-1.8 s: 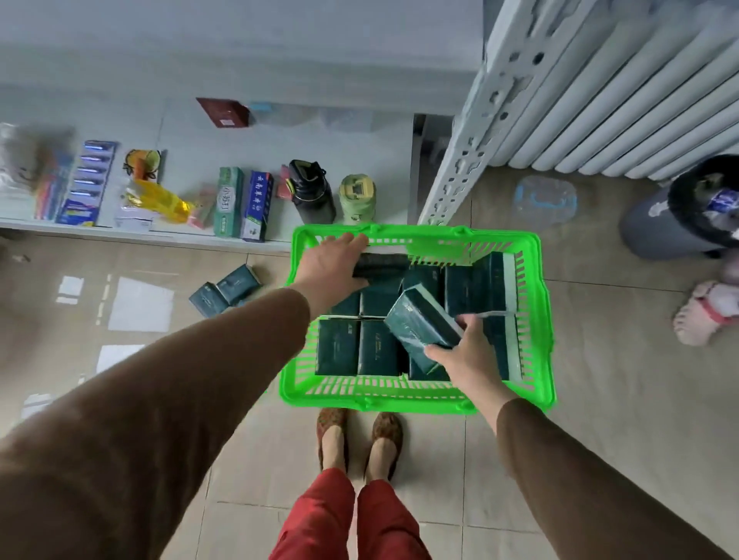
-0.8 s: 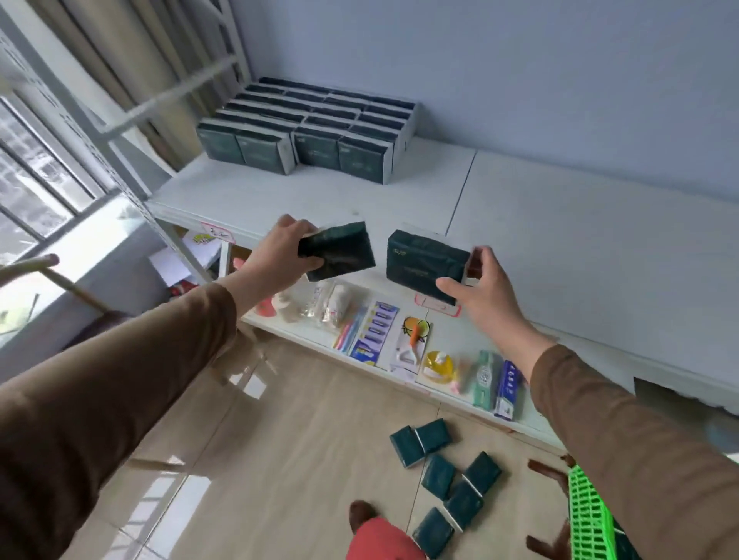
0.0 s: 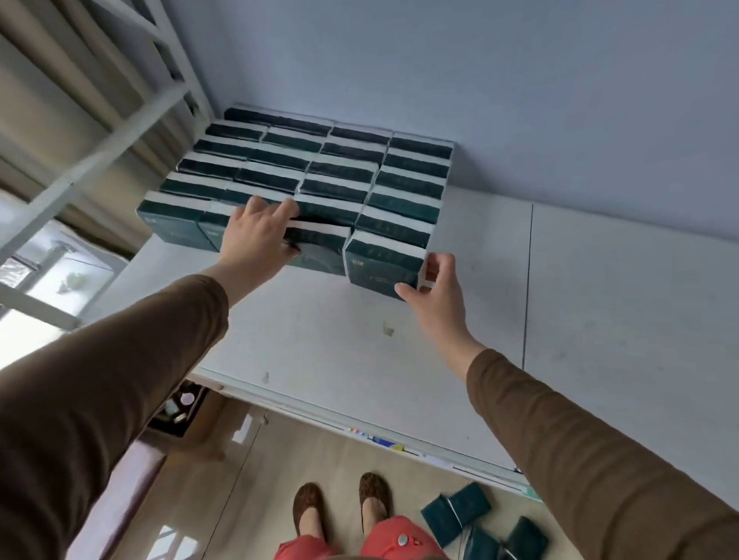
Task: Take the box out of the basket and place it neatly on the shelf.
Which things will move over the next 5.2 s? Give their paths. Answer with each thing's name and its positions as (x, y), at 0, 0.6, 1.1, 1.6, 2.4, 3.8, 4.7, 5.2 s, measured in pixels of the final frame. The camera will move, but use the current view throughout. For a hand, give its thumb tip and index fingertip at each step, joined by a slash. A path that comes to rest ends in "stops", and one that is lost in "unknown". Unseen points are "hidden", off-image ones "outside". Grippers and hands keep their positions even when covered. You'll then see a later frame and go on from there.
dark green tissue pack: (316, 246) (307, 263) stops
dark green tissue pack: hidden hidden hidden hidden outside outside (530, 261) (489, 170)
dark green tissue pack: hidden hidden hidden hidden outside outside (659, 315) (567, 195)
left hand: (301, 252)/(294, 217) (300, 301)/(289, 256) outside/(441, 511) outside outside outside (510, 272)/(515, 229) (469, 174)/(474, 144)
right hand: (395, 283)/(421, 261) (417, 323)/(442, 301) outside outside outside outside (659, 339)/(692, 309) (569, 213)/(595, 192)

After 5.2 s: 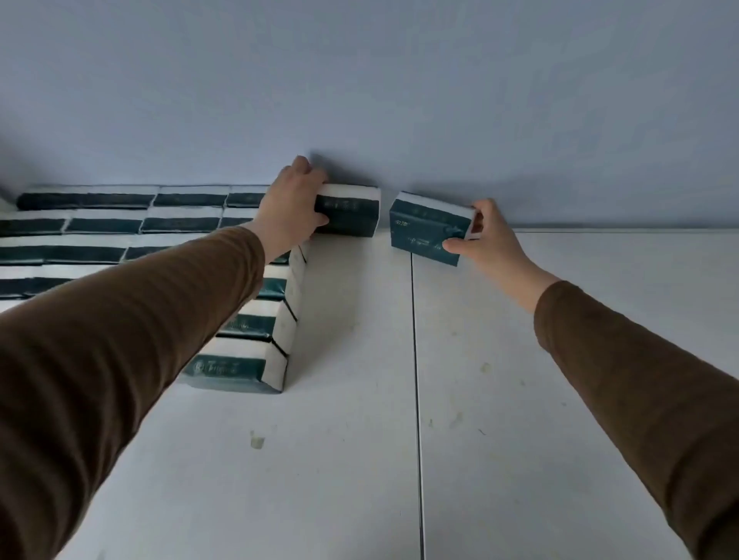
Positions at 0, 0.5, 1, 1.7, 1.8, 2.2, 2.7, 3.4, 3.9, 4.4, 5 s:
dark green tissue pack: (430, 229) (414, 214) (414, 207) stops
dark green tissue pack: hidden hidden hidden hidden hidden outside outside outside outside (368, 271) (346, 240)
dark green tissue pack: hidden hidden hidden hidden hidden outside outside outside outside (472, 291) (414, 243)
left hand: (324, 221)/(321, 186) (322, 221)/(314, 191) (329, 328)/(322, 285) outside outside outside outside outside outside/(661, 550) (345, 287)/(345, 245) (322, 253)/(313, 215)
right hand: (440, 245)/(463, 214) (419, 229)/(443, 216) (461, 354)/(479, 322) outside outside outside outside outside outside (485, 311)/(513, 292) (431, 252)/(455, 227)

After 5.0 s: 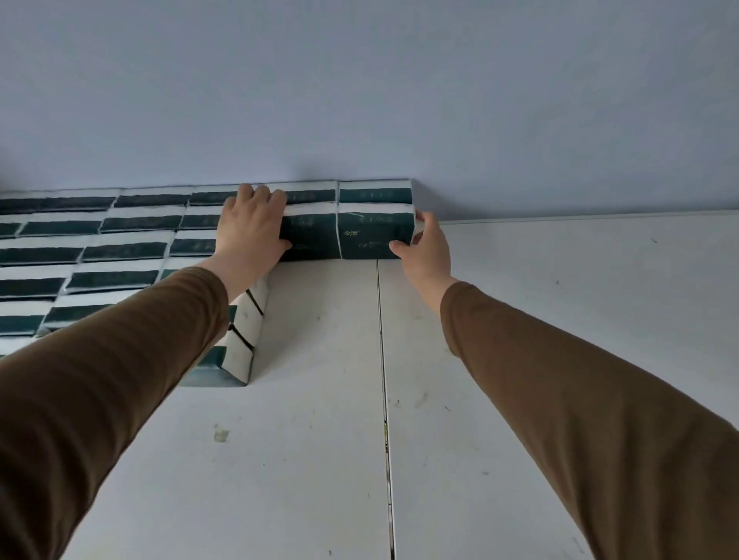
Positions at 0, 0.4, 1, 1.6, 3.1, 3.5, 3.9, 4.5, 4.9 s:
dark green tissue pack: hidden hidden outside outside outside (317, 386) (311, 264) (307, 262) (300, 264)
dark green tissue pack: hidden hidden outside outside outside (444, 432) (392, 273) (378, 257) (378, 257)
left hand: (286, 245)/(275, 208) (465, 348)/(454, 309) outside outside/(711, 558) outside (285, 417)/(269, 356) (282, 273)/(280, 236) (283, 280)/(274, 242) (351, 492)/(346, 447)
right hand: (392, 241)/(414, 217) (554, 351)/(554, 320) outside outside outside (465, 445)/(490, 408) (414, 293)/(431, 272) (404, 286)/(431, 263) (479, 497)/(485, 467)

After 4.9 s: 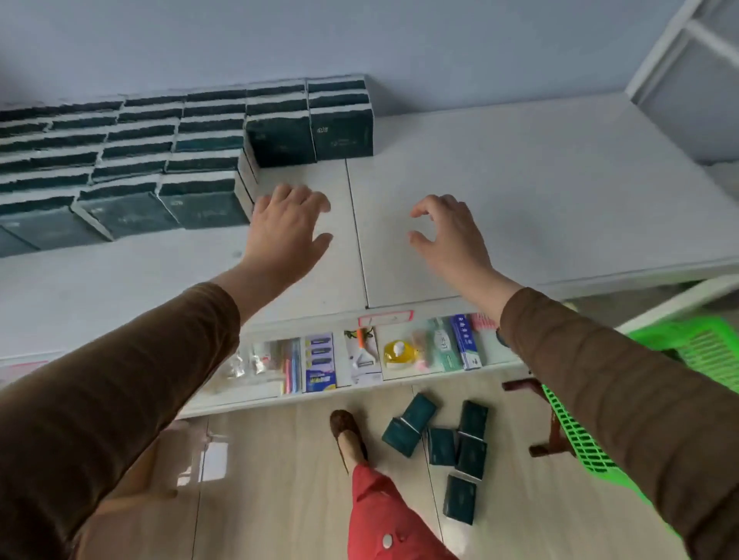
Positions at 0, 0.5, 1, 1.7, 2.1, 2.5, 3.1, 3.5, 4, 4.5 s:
dark green tissue pack: (652, 375) (652, 375) (652, 375) (638, 388) (632, 371) (523, 372) (317, 226) (297, 145) (287, 150) (278, 148)
dark green tissue pack: (669, 419) (669, 419) (669, 419) (654, 424) (700, 401) (639, 371) (432, 225) (368, 144) (343, 142) (343, 143)
left hand: (331, 235)/(325, 209) (541, 408)/(536, 377) (675, 405)/(672, 383) (629, 375)/(639, 361) (631, 391)/(616, 363) (512, 401)/(489, 361) (294, 245)/(279, 206) (276, 153)/(272, 121) (266, 155)/(257, 127) (328, 251)/(318, 217)
right hand: (413, 234)/(417, 218) (638, 425)/(636, 406) (734, 433)/(736, 420) (664, 438)/(676, 420) (709, 420)/(714, 399) (650, 388)/(654, 338) (448, 245)/(462, 217) (383, 167)/(394, 149) (354, 158)/(378, 141) (405, 237)/(407, 215)

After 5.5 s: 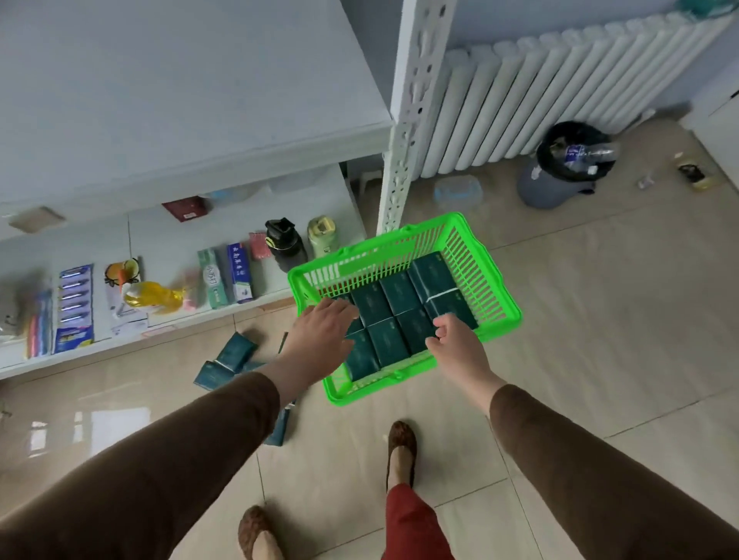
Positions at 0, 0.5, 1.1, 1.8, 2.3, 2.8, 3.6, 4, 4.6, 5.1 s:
dark green tissue pack: (433, 275) (437, 276) (416, 290) outside outside outside outside stops
dark green tissue pack: (451, 307) (446, 308) (435, 313) (71, 232) outside outside outside stops
dark green tissue pack: hidden hidden hidden hidden hidden hidden hidden hidden (335, 308) (349, 319)
left hand: (351, 341)/(354, 317) (411, 272)/(428, 258) (402, 284)/(409, 267) outside outside outside outside outside (322, 328)/(330, 306) (332, 311)/(343, 301)
right hand: (430, 340)/(435, 324) (460, 311)/(462, 305) (439, 326)/(453, 311) (91, 245)/(124, 223) outside outside outside (80, 345)/(86, 323) (376, 352)/(386, 336) (357, 356)/(371, 351)

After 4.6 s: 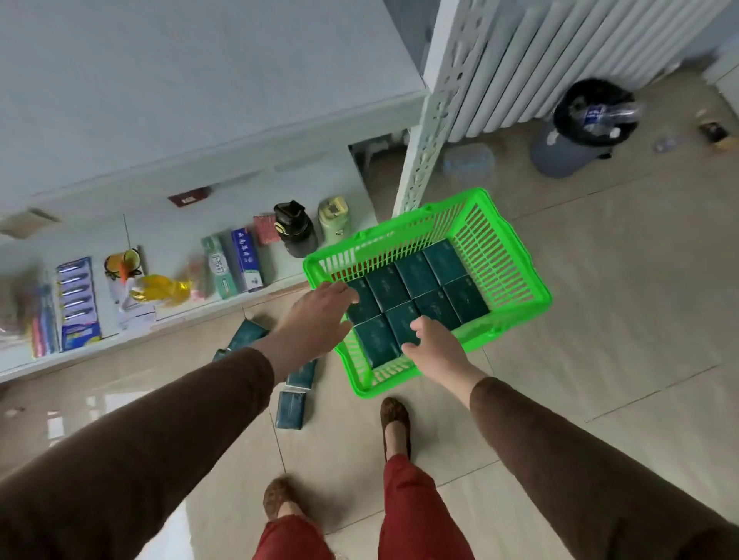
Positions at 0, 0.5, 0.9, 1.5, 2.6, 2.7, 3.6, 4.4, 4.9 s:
dark green tissue pack: (361, 300) (366, 305) (365, 308) (364, 278) outside outside outside outside outside
dark green tissue pack: (378, 341) (371, 333) (367, 335) (395, 310) outside outside outside outside outside
left hand: (349, 322)/(355, 298) (349, 296)/(359, 285) (351, 307)/(366, 276) (351, 292)/(343, 266) outside outside outside outside outside
right hand: (406, 344)/(414, 326) (377, 342)/(390, 336) (374, 345)/(389, 331) (394, 323)/(412, 310) outside outside outside outside (62, 413)/(70, 387)

